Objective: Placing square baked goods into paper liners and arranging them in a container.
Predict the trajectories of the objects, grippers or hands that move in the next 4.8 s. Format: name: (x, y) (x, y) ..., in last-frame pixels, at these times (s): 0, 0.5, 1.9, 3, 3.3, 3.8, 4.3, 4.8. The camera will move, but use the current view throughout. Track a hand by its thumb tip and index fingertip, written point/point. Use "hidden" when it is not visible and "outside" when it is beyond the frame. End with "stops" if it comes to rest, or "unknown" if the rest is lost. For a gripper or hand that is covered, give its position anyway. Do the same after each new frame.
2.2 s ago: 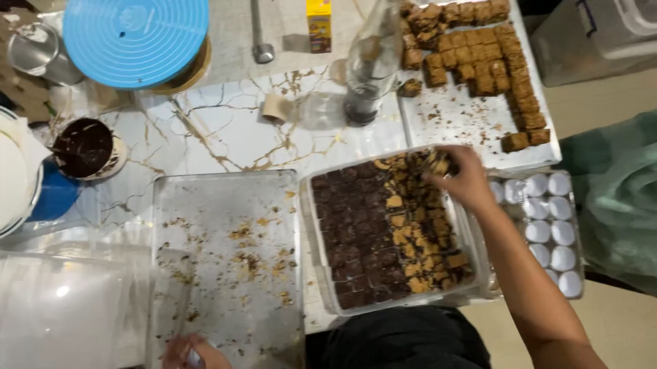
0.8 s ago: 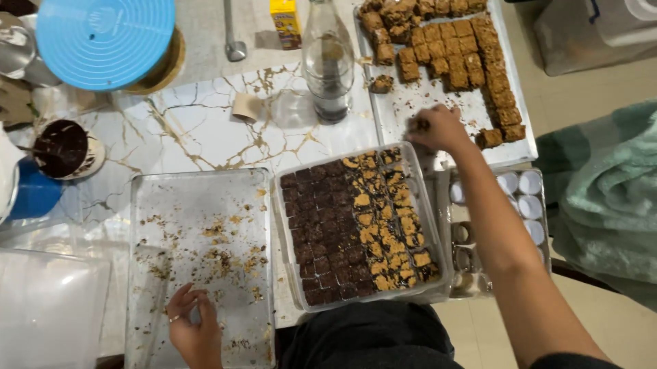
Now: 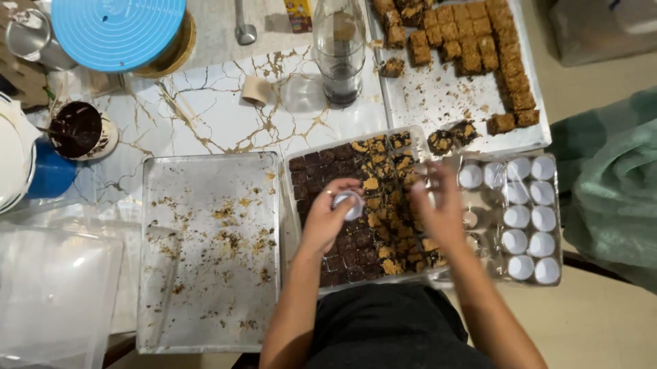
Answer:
stack of white paper liners: (349, 205) (364, 207) (407, 185) (308, 219) (308, 216) (315, 213) (345, 180) (336, 191)
golden oat chocolate square: (470, 65) (470, 65) (470, 65) (470, 65) (465, 65) (428, 93) (431, 91) (364, 172)
white paper liner: hidden hidden (420, 178) (323, 215) (325, 212) (333, 206) (361, 176) (356, 170)
left hand: (355, 199)/(358, 184) (382, 196)/(382, 193) (425, 173)/(425, 169) (317, 204)/(315, 204) (319, 201)/(314, 203) (327, 200)/(325, 199) (355, 170)/(349, 168) (343, 178)/(342, 171)
right hand: (414, 185)/(429, 163) (386, 210)/(405, 179) (441, 193)/(447, 184) (453, 77)/(480, 71) (458, 75)/(484, 67) (446, 83)/(453, 82) (429, 105)/(442, 82) (360, 187)/(358, 161)

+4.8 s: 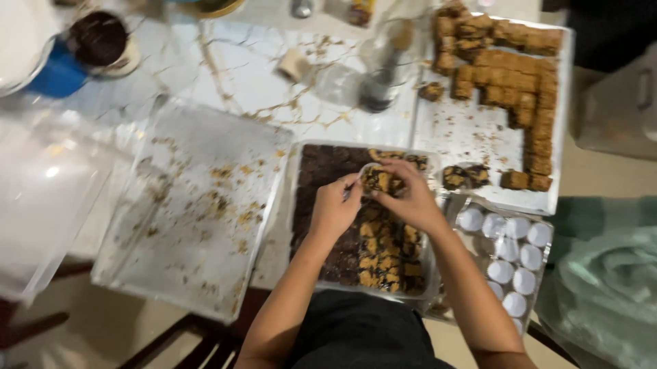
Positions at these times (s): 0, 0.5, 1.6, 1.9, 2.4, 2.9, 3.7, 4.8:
stack of white paper liners: (347, 192) (261, 218) (245, 250) (253, 232) (300, 220) (315, 206) (326, 212) (303, 207)
golden oat chocolate square: (378, 181) (296, 172) (258, 146) (252, 144) stops
golden oat chocolate square: (524, 117) (524, 117) (524, 117) (524, 117) (518, 119) (520, 115) (476, 125) (328, 189)
white paper liner: (368, 175) (291, 171) (254, 146) (248, 145) stops
white paper liner: hidden hidden hidden hidden hidden hidden (331, 212) (322, 184)
left hand: (359, 182)/(359, 174) (269, 209)/(274, 196) (242, 233)/(250, 225) (255, 224)/(259, 213) (312, 210)/(315, 205) (320, 196)/(323, 197) (332, 204)/(332, 203) (312, 192)/(316, 192)
right hand: (373, 196)/(379, 170) (285, 189)/(285, 162) (260, 166)/(254, 127) (412, 160)/(420, 142) (506, 132)/(540, 121) (510, 124)/(532, 129) (497, 104)/(508, 113) (324, 200)/(335, 187)

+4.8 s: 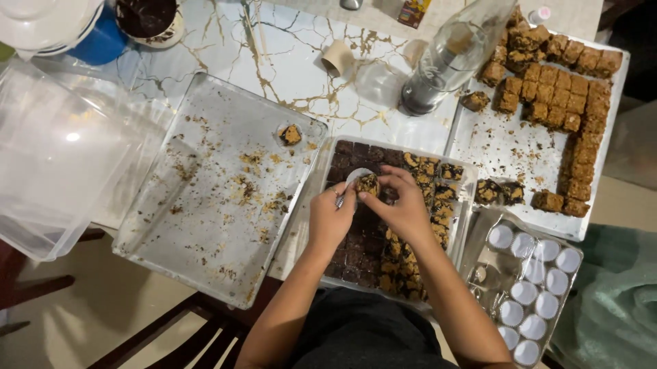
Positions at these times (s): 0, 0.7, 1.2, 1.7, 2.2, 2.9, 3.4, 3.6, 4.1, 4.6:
stack of white paper liners: (341, 201) (270, 218) (259, 223) (258, 217) (260, 215) (270, 210) (323, 195) (346, 195) (364, 192) (388, 188)
golden oat chocolate square: (368, 186) (310, 152) (304, 145) (310, 130) (304, 127) (292, 135) (288, 129) stops
golden oat chocolate square: (508, 103) (508, 103) (508, 103) (508, 103) (508, 103) (508, 103) (508, 103) (511, 100) (499, 124) (516, 122)
white paper liner: (359, 179) (315, 155) (311, 147) (315, 133) (304, 130) (292, 139) stops
white paper liner: hidden hidden hidden hidden hidden hidden hidden hidden (365, 200) (389, 192)
left hand: (353, 186)/(355, 187) (262, 195)/(264, 180) (249, 199)/(259, 188) (249, 196)/(259, 190) (252, 195)/(263, 189) (271, 199)/(274, 191) (331, 187)/(337, 186) (357, 187)/(360, 185) (384, 188)/(378, 192) (401, 182)/(399, 186)
right hand: (364, 196)/(375, 184) (303, 166)/(310, 148) (296, 157)/(295, 133) (293, 144)/(299, 123) (290, 142)/(296, 119) (291, 152)/(296, 109) (511, 126)/(523, 117) (505, 104)/(528, 108) (510, 117)/(518, 135) (510, 129)/(537, 118)

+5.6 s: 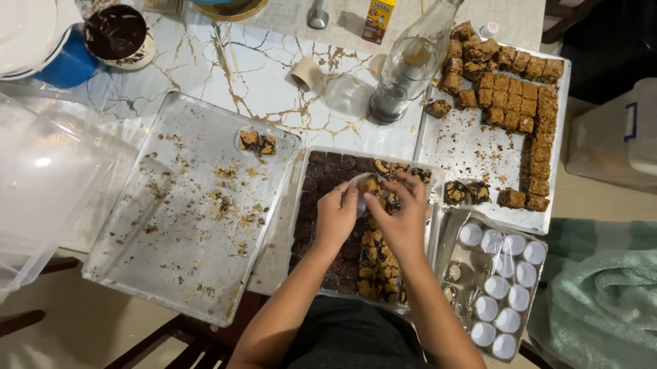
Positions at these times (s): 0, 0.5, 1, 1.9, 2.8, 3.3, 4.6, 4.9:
stack of white paper liners: (354, 203) (341, 217) (259, 231) (270, 222) (382, 201) (358, 197) (350, 208) (349, 205)
golden oat chocolate square: (374, 187) (360, 198) (309, 160) (279, 148) stops
golden oat chocolate square: (495, 117) (495, 117) (495, 117) (495, 117) (495, 117) (506, 109) (464, 132) (472, 123)
white paper liner: (362, 186) (358, 195) (303, 162) (282, 149) stops
white paper liner: hidden hidden hidden hidden (407, 194) (380, 193) (371, 203) (369, 202)
left hand: (355, 184)/(360, 181) (341, 195)/(344, 193) (247, 213)/(257, 202) (272, 213)/(281, 212) (395, 193)/(393, 192) (370, 191)/(364, 193) (364, 198)/(359, 205) (363, 197)/(356, 200)
right hand: (368, 197)/(384, 187) (351, 211)/(373, 183) (291, 177)/(296, 153) (311, 180)/(322, 153) (422, 194)/(432, 176) (496, 113)/(518, 108) (471, 133)/(490, 130) (468, 129)/(486, 125)

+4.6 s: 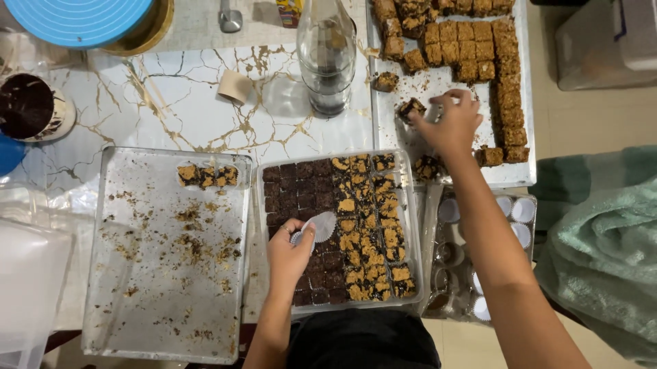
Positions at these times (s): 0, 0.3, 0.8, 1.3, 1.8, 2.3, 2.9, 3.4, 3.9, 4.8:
stack of white paper liners: (301, 238) (299, 234) (295, 229) (301, 252) (296, 286) (280, 290) (191, 329) (179, 318) (190, 311) (255, 252)
golden oat chocolate square: (412, 111) (420, 97) (417, 124) (321, 233) (316, 261) (298, 270) (151, 191) (151, 195) (154, 195) (156, 171)
white paper liner: (321, 225) (322, 223) (323, 214) (320, 229) (318, 254) (303, 264) (150, 195) (148, 199) (152, 199) (152, 174)
left hand: (312, 224)/(311, 231) (311, 222)/(307, 225) (306, 221)/(305, 215) (308, 239)/(311, 226) (291, 263)/(313, 252) (276, 265)/(291, 268) (167, 314)/(189, 290) (173, 315)/(172, 296) (187, 303)/(189, 285) (264, 237)/(267, 236)
right hand: (415, 115)/(435, 105) (413, 109)/(432, 99) (406, 127)/(427, 122) (324, 258)/(312, 243) (321, 294)/(305, 285) (290, 304)/(272, 277) (138, 217)/(115, 202) (148, 215)/(111, 205) (133, 202)/(110, 198) (269, 257)/(271, 239)

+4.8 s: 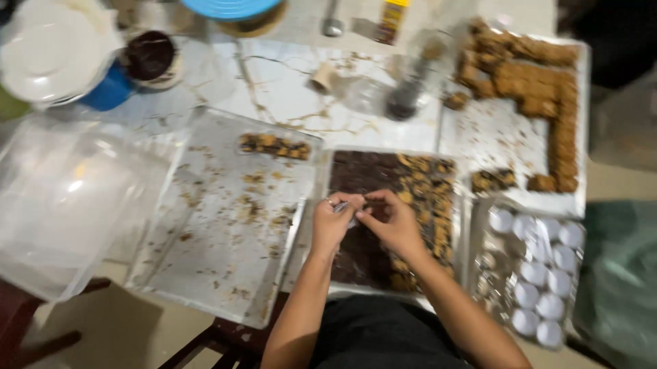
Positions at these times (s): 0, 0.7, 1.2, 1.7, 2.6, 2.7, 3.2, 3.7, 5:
stack of white paper liners: (346, 211) (387, 219) (357, 211) (354, 209) (348, 208) (347, 209) (347, 208) (328, 209) (365, 256)
golden oat chocolate square: (531, 107) (531, 107) (531, 107) (537, 93) (529, 94) (530, 94) (528, 109) (525, 121) (389, 240)
white paper liner: hidden (414, 210) (377, 211) (373, 208) (366, 206) (366, 207) (365, 206) (348, 203) (374, 222)
left hand: (358, 199)/(358, 200) (402, 210)/(401, 209) (371, 206)/(366, 215) (368, 202)/(361, 211) (360, 201)/(354, 207) (360, 201)/(353, 208) (358, 203)/(354, 209) (339, 201)/(331, 197) (370, 230)/(372, 227)
right hand: (361, 216)/(365, 201) (434, 206)/(437, 205) (532, 112)/(543, 93) (520, 108)/(547, 87) (519, 109)/(541, 92) (518, 110)/(539, 92) (516, 125)/(540, 111) (510, 132)/(536, 122) (379, 247)/(387, 218)

